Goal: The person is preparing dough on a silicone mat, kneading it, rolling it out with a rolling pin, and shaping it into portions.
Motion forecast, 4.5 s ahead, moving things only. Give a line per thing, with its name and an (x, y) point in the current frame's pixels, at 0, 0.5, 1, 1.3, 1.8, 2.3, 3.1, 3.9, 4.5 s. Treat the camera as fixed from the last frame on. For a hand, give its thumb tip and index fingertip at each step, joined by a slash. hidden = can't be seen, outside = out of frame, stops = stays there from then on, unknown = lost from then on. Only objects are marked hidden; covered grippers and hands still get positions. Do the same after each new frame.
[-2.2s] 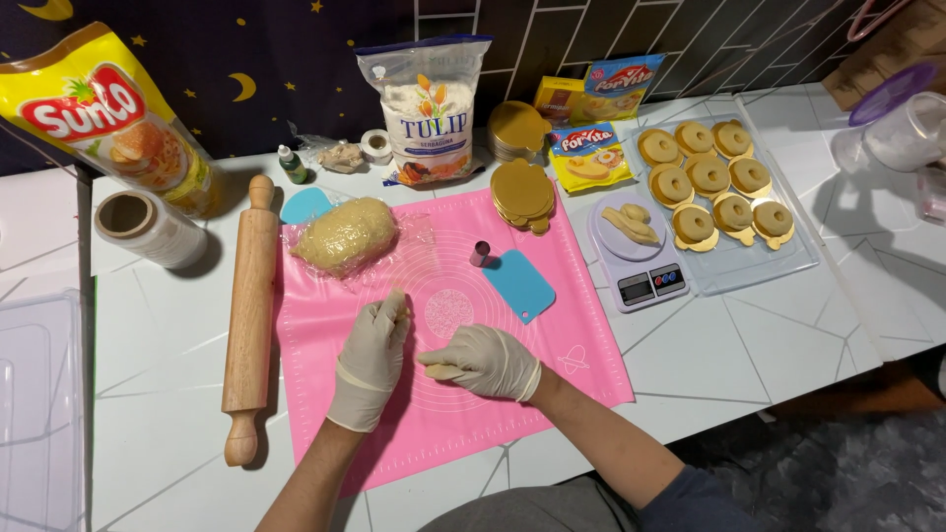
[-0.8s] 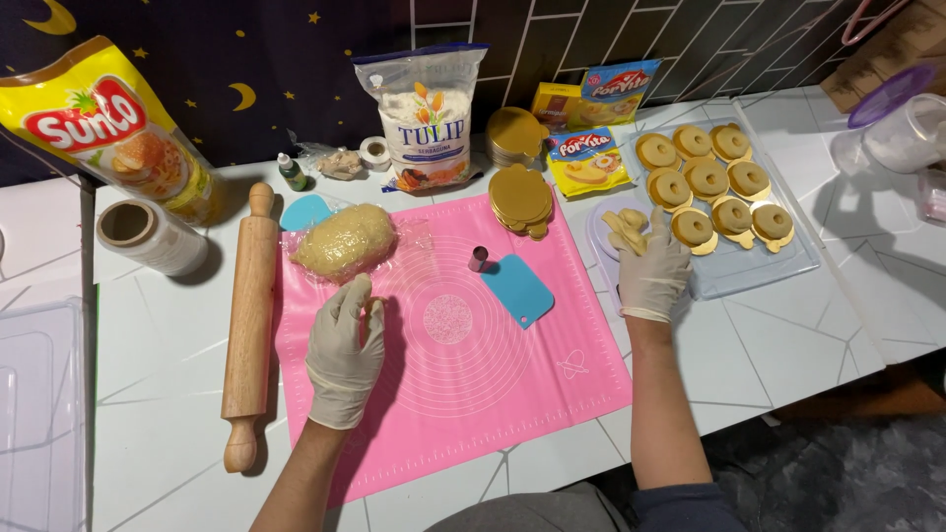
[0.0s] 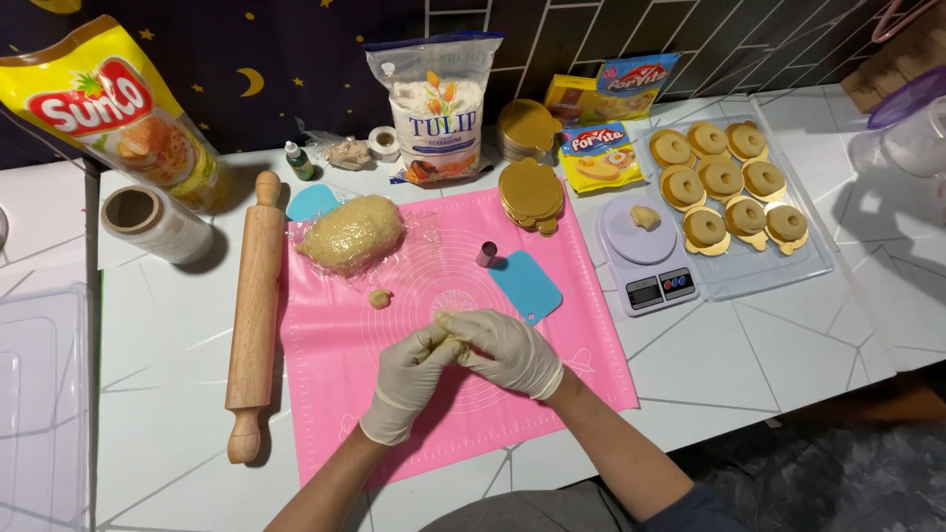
portion of pale dough: (455, 334) (486, 349) (639, 224) (637, 230) (637, 230) (637, 230) (516, 290) (486, 343) (631, 234)
left hand: (452, 344)/(452, 323) (441, 323)/(438, 313) (381, 292)/(368, 270) (389, 303)/(385, 284) (390, 306)/(381, 284) (379, 294)/(379, 270) (445, 326)/(448, 306) (400, 307)/(395, 300) (379, 299)/(375, 270)
right hand: (448, 349)/(440, 321) (477, 366)/(469, 358) (632, 227)/(648, 203) (584, 250)/(580, 237) (456, 361)/(445, 351) (529, 284)/(522, 274) (503, 302)/(498, 291) (469, 351)/(468, 345) (615, 228)/(634, 214)

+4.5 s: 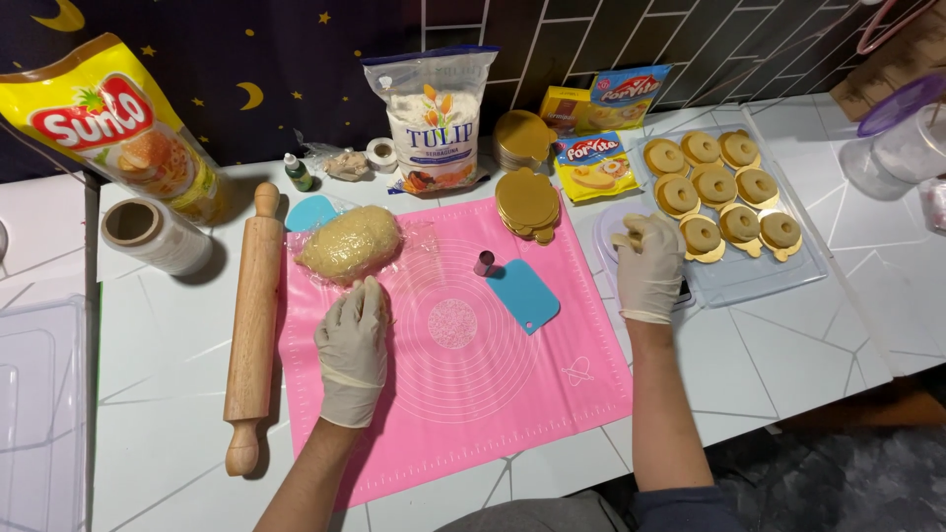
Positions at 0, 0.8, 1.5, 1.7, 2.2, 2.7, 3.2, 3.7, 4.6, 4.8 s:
portion of pale dough: (627, 241) (636, 242) (627, 243) (630, 240) (482, 324) (461, 345) (472, 374) (629, 238) (638, 243) (638, 243)
small clump of dough scraps: (377, 304) (383, 306) (374, 308) (371, 309) (375, 310) (375, 310) (384, 310) (383, 308) (380, 306) (413, 320)
left hand: (377, 308)/(373, 279) (382, 313)/(372, 282) (386, 332)/(380, 283) (384, 330)/(392, 285) (449, 349)/(460, 317) (427, 347)/(447, 336) (400, 316)/(394, 302) (400, 310)/(374, 275) (371, 291)/(377, 304) (412, 319)/(410, 308)
right hand: (611, 235)/(629, 221) (463, 360)/(451, 349) (620, 239)/(632, 208) (635, 249)/(638, 234) (478, 334)/(473, 321) (447, 354)/(445, 340) (469, 380)/(456, 373) (620, 236)/(631, 227) (463, 344)/(453, 337) (451, 342)/(444, 316)

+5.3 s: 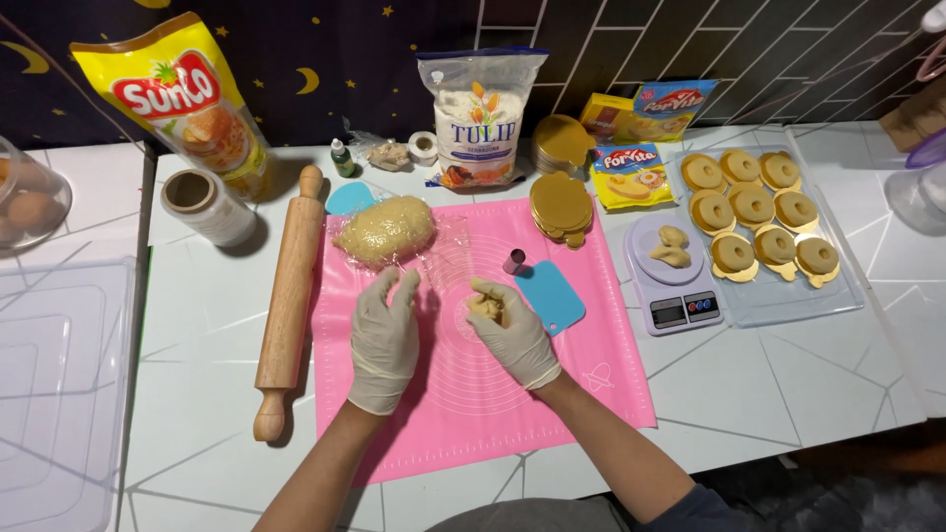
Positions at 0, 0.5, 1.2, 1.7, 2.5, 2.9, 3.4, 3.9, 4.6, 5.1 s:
portion of pale dough: (670, 256) (670, 256) (670, 256) (670, 256) (704, 230) (506, 302) (477, 328) stops
small clump of dough scraps: (488, 307) (471, 310) hidden hidden (413, 256) stops
left hand: (403, 295)/(411, 273) (421, 248)/(411, 251) (437, 284)/(440, 265) (461, 300)/(435, 257) (403, 307)/(427, 290) (470, 327)/(453, 283) (472, 341)/(473, 310) (492, 350)/(477, 318) (470, 332)/(462, 312) (460, 316)/(453, 281)
right hand: (467, 319)/(478, 280) (456, 324)/(469, 291) (427, 296)/(415, 274) (506, 315)/(493, 310) (694, 235)/(717, 205) (502, 250)/(527, 301) (482, 342)/(484, 316) (491, 332)/(478, 305) (492, 320)/(486, 306) (469, 351)/(471, 303)

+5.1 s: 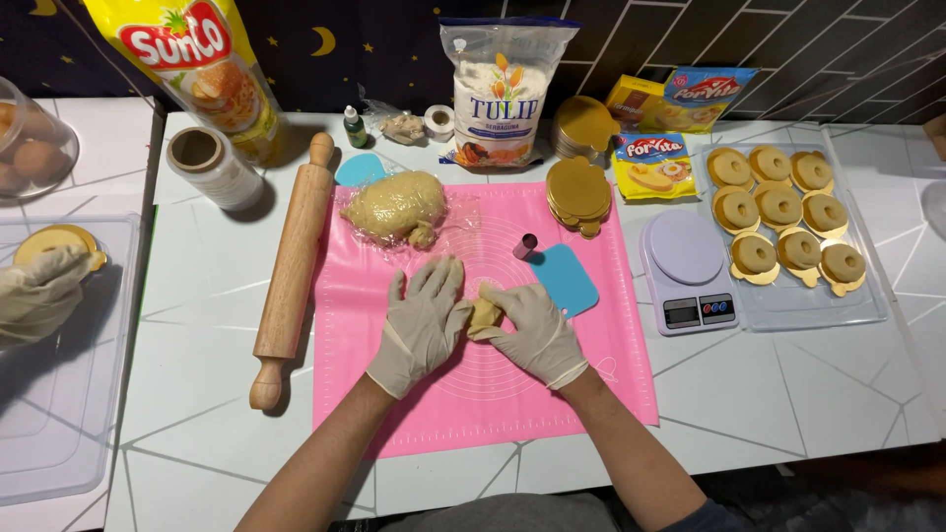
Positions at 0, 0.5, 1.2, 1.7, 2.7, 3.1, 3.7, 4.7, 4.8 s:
wooden rolling pin: (294, 265) (294, 265) (294, 265) (294, 265) (294, 265) (294, 265) (295, 266) (495, 314) (499, 308)
blue plastic dough scraper: (565, 279) (565, 279) (565, 279) (565, 279) (561, 272) (574, 270) (602, 254) stops
portion of pale dough: (483, 315) (479, 315) (483, 313) (486, 311) hidden hidden (500, 326) stops
left hand: (466, 301)/(461, 265) (447, 296)/(457, 276) (464, 316)/(461, 283) (494, 325)/(480, 299) (502, 341)/(509, 283) (513, 340)/(516, 289) (341, 273)/(245, 260) (490, 345)/(473, 285) (493, 346)/(473, 281)
right hand: (472, 337)/(478, 289) (471, 336)/(476, 285) (470, 324)/(474, 286) (485, 322)/(481, 292) (539, 277)/(584, 241) (561, 259)/(582, 260) (567, 256)/(593, 229) (592, 279)/(570, 258) (598, 270)/(565, 249)

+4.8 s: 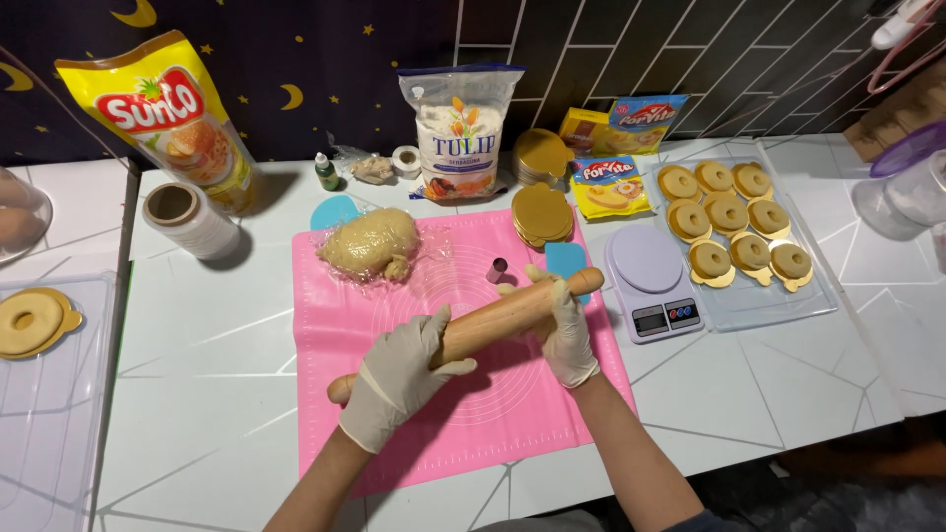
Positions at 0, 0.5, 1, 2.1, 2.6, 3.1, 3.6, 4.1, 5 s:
wooden rolling pin: (473, 330) (477, 321) (477, 331) (467, 326) (470, 332) (471, 334) (470, 347) (473, 353) (474, 357)
left hand: (470, 368)/(446, 306) (437, 369)/(415, 320) (448, 375)/(423, 322) (425, 329)/(421, 309) (433, 334)/(425, 312) (430, 336)/(422, 313) (428, 359)/(421, 330) (433, 368)/(425, 335) (437, 370)/(422, 324)
right hand: (559, 284)/(529, 269) (618, 261)/(573, 258) (500, 288)/(505, 269) (490, 292)/(502, 300) (495, 300)/(508, 312) (498, 309)/(508, 314) (496, 334)/(499, 321) (496, 354)/(497, 315) (493, 359)/(500, 316)

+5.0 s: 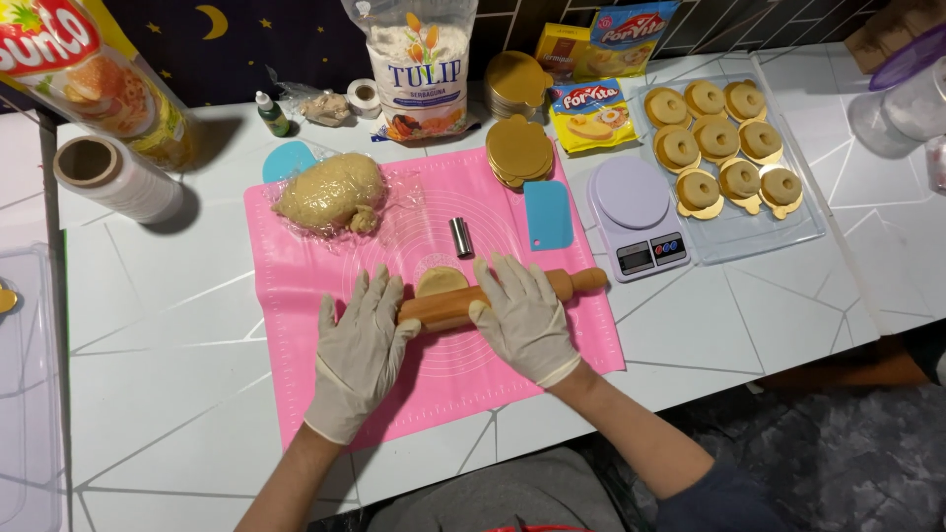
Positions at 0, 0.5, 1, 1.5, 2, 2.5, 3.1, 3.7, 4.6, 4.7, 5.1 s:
wooden rolling pin: (454, 307) (466, 349) (466, 296) (443, 302) (441, 254) (438, 241) (448, 284) (446, 247) (450, 249) (451, 259) (443, 258)
left hand: (416, 324)/(397, 276) (426, 386)/(406, 341) (378, 404)/(331, 350) (391, 352)/(363, 291) (402, 263)/(367, 202) (391, 240)/(353, 183) (413, 343)/(385, 280) (413, 274)/(407, 219) (406, 276)/(392, 221) (412, 284)/(397, 233) (408, 283)/(388, 227)
right hand: (474, 308)/(479, 263) (473, 372)/(493, 316) (482, 330)/(498, 267) (468, 296)/(457, 258) (450, 206)/(458, 165) (452, 175)/(457, 141) (470, 271)/(474, 223) (450, 219)/(466, 195) (471, 269)/(481, 213) (473, 260)/(489, 226) (464, 228)/(469, 209)

